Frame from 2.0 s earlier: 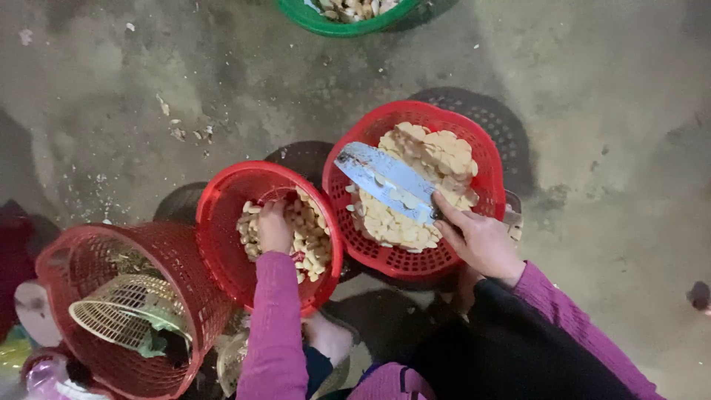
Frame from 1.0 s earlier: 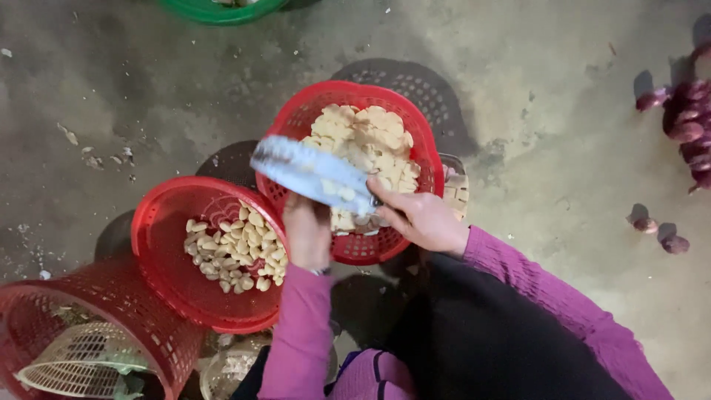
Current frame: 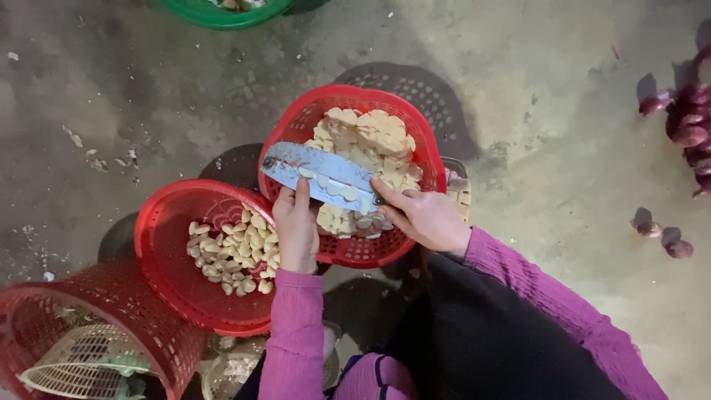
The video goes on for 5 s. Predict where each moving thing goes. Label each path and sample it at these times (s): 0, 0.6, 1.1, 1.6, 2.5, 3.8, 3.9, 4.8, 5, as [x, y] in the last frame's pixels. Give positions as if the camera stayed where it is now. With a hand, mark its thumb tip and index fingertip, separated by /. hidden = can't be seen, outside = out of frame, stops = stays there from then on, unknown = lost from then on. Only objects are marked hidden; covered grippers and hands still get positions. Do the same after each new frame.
wide slotted slicing knife: [322, 178] [325, 178] [343, 162] [360, 179] [328, 159] [335, 171] [338, 178] [347, 161] [357, 156]
left hand: [301, 176]/[308, 179] [308, 178]/[304, 173] [334, 200]/[337, 189] [278, 206]/[270, 201] [341, 190]/[340, 182] [322, 175]/[324, 166] [316, 173]/[316, 162] [326, 177]/[311, 164] [326, 194]/[319, 181]
right hand: [384, 212]/[372, 181] [386, 212]/[374, 183] [404, 203]/[393, 172] [431, 203]/[412, 176] [393, 199]/[378, 169] [400, 201]/[386, 174] [400, 206]/[387, 181] [410, 198]/[396, 167] [413, 195]/[402, 164]

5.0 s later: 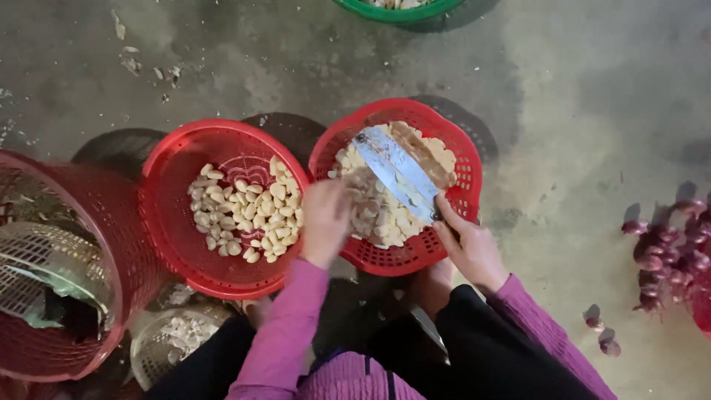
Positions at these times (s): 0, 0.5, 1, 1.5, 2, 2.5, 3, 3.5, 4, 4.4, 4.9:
wide slotted slicing knife: [399, 174] [397, 172] [391, 173] [389, 170] [377, 170] [388, 163] [383, 174] [383, 172] [378, 180] [383, 175] [402, 164]
left hand: [352, 196]/[352, 181] [266, 170]/[263, 160] [267, 173]/[256, 170] [261, 175]/[257, 164] [359, 174]/[359, 164] [382, 194]/[384, 184] [361, 175]/[361, 170] [361, 166]/[357, 158] [351, 167]/[344, 152] [362, 171]/[351, 164] [256, 172]/[245, 174]
right hand: [437, 229]/[436, 198] [436, 228]/[436, 198] [433, 227]/[431, 198] [434, 227]/[431, 198] [427, 225]/[425, 193] [433, 221]/[430, 189] [432, 230]/[427, 199] [426, 223]/[425, 196] [425, 228]/[422, 199] [428, 225]/[427, 200] [438, 222]/[441, 192]

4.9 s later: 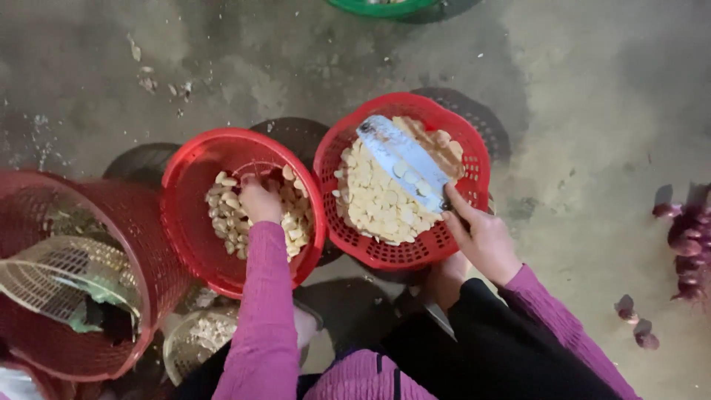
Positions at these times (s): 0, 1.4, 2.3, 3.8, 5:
wide slotted slicing knife: [405, 163] [382, 164] [381, 173] [400, 164] [375, 179]
left hand: [273, 181]/[264, 183] [376, 188]/[378, 189] [357, 170]/[363, 174] [280, 174]/[276, 168] [356, 164]/[368, 163]
right hand: [447, 219]/[447, 188] [434, 220]/[430, 190] [430, 222]/[425, 194] [444, 222]/[442, 194] [426, 230]/[420, 202]

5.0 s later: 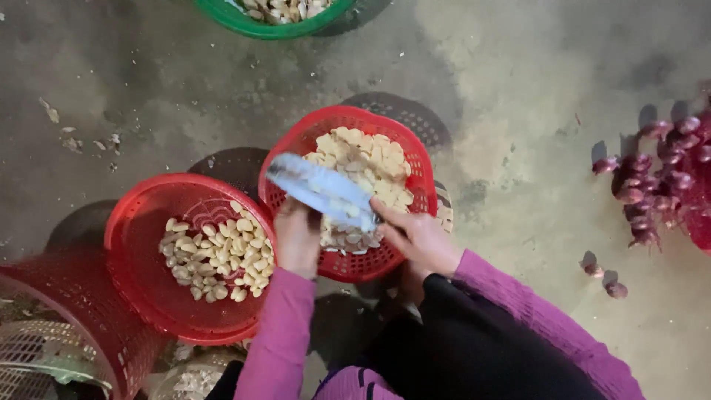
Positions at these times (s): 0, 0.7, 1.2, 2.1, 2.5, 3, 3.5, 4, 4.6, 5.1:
left hand: [299, 181]/[311, 177] [303, 183]/[308, 181] [307, 189]/[295, 179] [251, 206]/[241, 211] [227, 206]/[211, 199] [298, 190]/[300, 176] [321, 208]/[319, 203] [300, 193]/[308, 188] [307, 184]/[297, 179] [306, 193]/[298, 183]

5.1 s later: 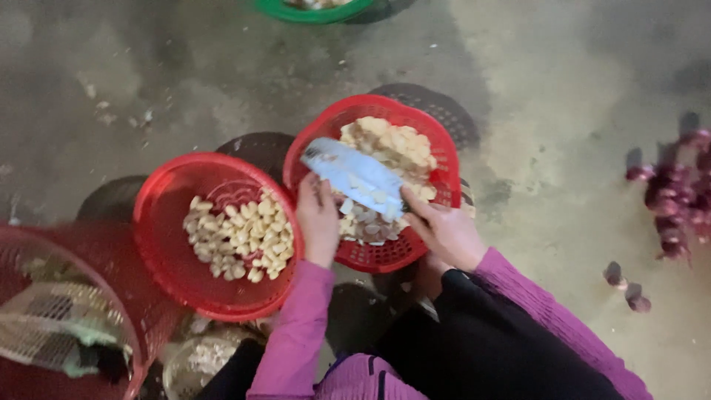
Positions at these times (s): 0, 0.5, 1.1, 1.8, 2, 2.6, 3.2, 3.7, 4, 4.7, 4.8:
wide slotted slicing knife: [354, 178] [365, 167] [343, 177] [337, 171] [337, 189] [348, 177] [348, 189] [364, 167] stops
left hand: [328, 183]/[321, 173] [269, 188]/[260, 183] [283, 197]/[271, 183] [339, 194]/[338, 192] [332, 186]/[333, 179] [326, 176]/[329, 172] [317, 172]/[318, 166] [335, 203]/[334, 178] [273, 207]/[274, 194] [274, 199]/[274, 195] [274, 200]/[271, 195]
right hand: [409, 220]/[403, 194] [413, 216]/[408, 188] [402, 225]/[392, 196] [395, 220]/[387, 191] [399, 232]/[389, 201] [405, 219]/[397, 187] [405, 229]/[397, 198] [415, 218]/[410, 187] [415, 214]/[410, 185] stops

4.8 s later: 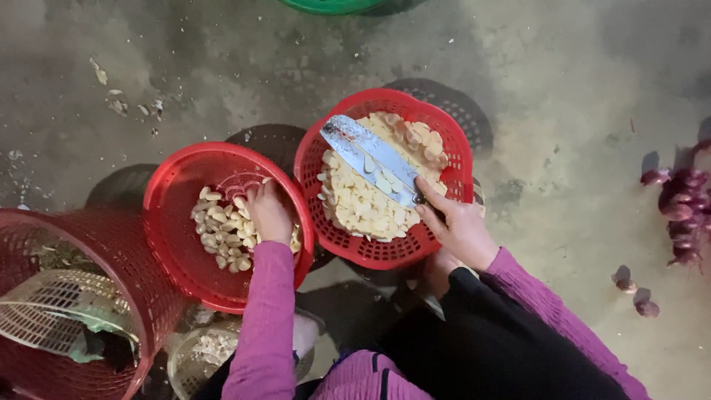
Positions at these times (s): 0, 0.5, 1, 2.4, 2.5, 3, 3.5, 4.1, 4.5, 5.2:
wide slotted slicing knife: [371, 161] [353, 173] [359, 159] [359, 173] [360, 171] [359, 180] [355, 186] [379, 161] [384, 174] [350, 176]
peeled garlic clove: hidden [303, 181] [365, 189] hidden hidden hidden hidden hidden hidden hidden
left hand: [280, 194]/[277, 188] [299, 189]/[292, 175] [355, 193]/[357, 182] [343, 172]/[335, 158] [342, 168]/[324, 165] [334, 173]/[322, 167] [326, 168]/[318, 157] [262, 192]/[256, 180] [254, 188]/[246, 176] [340, 189]/[337, 176]
right hand: [421, 211]/[417, 182] [412, 224]/[403, 194] [413, 211]/[406, 180] [414, 218]/[408, 188] [415, 216]/[408, 187] [414, 222]/[406, 192] [412, 225]/[403, 196] [427, 214]/[424, 188] [421, 215]/[407, 210] [407, 221]/[399, 193]

